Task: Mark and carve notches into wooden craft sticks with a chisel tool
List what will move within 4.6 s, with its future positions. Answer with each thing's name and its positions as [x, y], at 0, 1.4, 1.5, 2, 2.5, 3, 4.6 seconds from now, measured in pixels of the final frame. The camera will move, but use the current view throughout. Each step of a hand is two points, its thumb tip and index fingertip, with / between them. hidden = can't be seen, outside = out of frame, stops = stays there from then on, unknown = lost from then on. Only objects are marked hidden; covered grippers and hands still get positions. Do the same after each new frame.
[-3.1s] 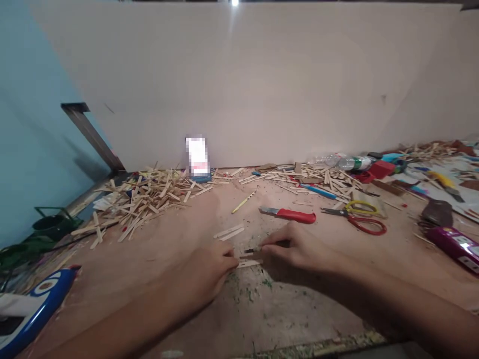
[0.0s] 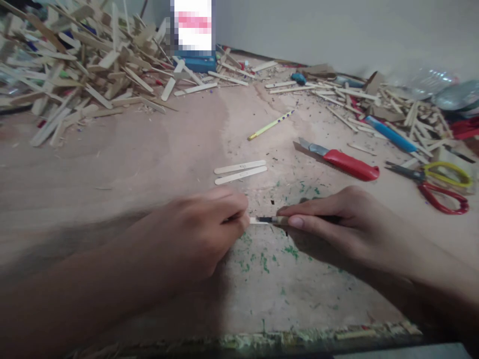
left hand: [226, 215]/[235, 241] [226, 237]/[230, 252] [223, 236]/[235, 246] [221, 238]/[234, 244] [219, 238]/[233, 245] [219, 237]/[232, 246] [230, 240]/[238, 266]
right hand: [281, 217]/[277, 236] [285, 221]/[308, 260] [288, 221]/[278, 239] [282, 223]/[301, 257] [279, 220]/[285, 246] [278, 222]/[264, 227] [281, 223]/[264, 229]

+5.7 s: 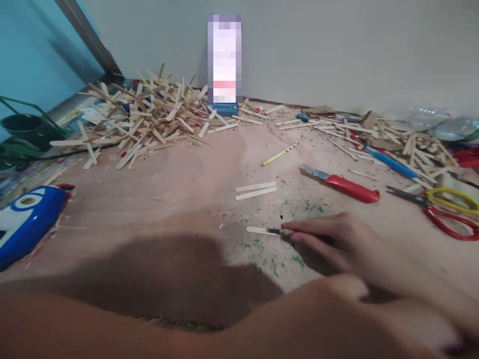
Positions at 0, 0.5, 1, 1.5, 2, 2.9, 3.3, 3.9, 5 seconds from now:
notched wooden craft stick: [264, 231] [264, 231] [264, 231] [262, 234] [270, 240] stops
small chisel tool: [287, 232] [286, 236] [285, 236] [285, 236] [291, 242] stops
right hand: [289, 234]/[274, 235] [288, 235]/[274, 241] [290, 235]/[274, 238] [290, 235]/[278, 236] [295, 241]/[301, 261] [295, 241]/[293, 257] [294, 243]/[297, 260] [294, 244]/[290, 254] [290, 245]/[296, 252]

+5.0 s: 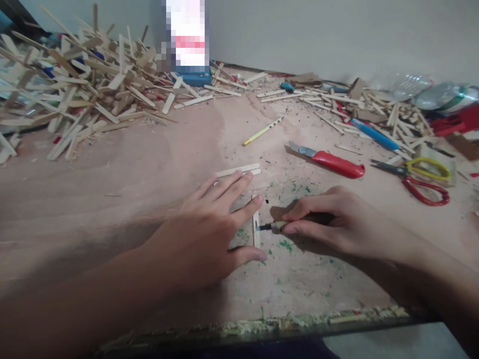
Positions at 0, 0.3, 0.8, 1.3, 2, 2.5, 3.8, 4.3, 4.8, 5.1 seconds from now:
right hand: [278, 230]/[284, 235] [278, 228]/[285, 238] [275, 230]/[279, 238] [276, 230]/[281, 238] [274, 234]/[281, 241] [275, 231]/[279, 239] [278, 236]/[281, 241] [279, 229]/[281, 236] [277, 231]/[274, 233] [279, 226]/[278, 231]

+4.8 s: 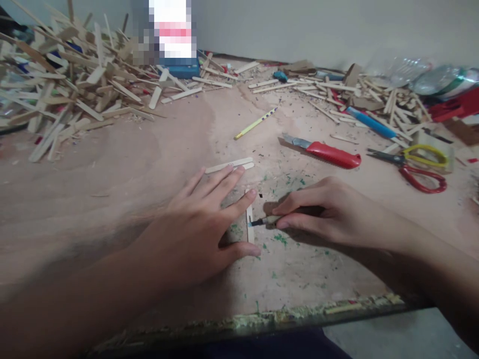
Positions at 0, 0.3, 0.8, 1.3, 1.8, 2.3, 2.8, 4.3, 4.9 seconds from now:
notched wooden craft stick: [250, 220] [250, 220] [251, 220] [250, 220] [250, 223] [251, 222] [249, 223] [260, 211] [256, 229]
small chisel tool: [272, 219] [273, 217] [273, 214] [272, 218] [277, 209] [276, 212] [277, 212] [288, 189] [345, 166]
left hand: [260, 248]/[253, 193] [259, 247]/[253, 192] [259, 248]/[253, 193] [258, 246]/[254, 192] [258, 247]/[252, 193] [260, 245]/[253, 192] [267, 247]/[249, 188] [226, 203]/[245, 204] [230, 214]/[236, 226]
right hand: [271, 225]/[269, 227] [273, 220]/[273, 225] [276, 216]/[270, 221] [275, 217]/[269, 224] [279, 208]/[278, 221] [277, 211]/[273, 221] [278, 211]/[271, 218] [287, 182]/[278, 186] [317, 163]/[316, 182]

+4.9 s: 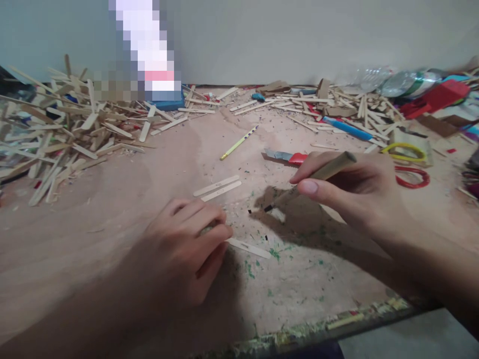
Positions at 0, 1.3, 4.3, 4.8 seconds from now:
notched wooden craft stick: [246, 246] [247, 225] hidden hidden
small chisel tool: [311, 181] [292, 187] hidden hidden
left hand: [219, 234]/[227, 245] [218, 225]/[236, 233] unknown
right hand: [282, 183]/[293, 196] [273, 191]/[262, 187] unknown

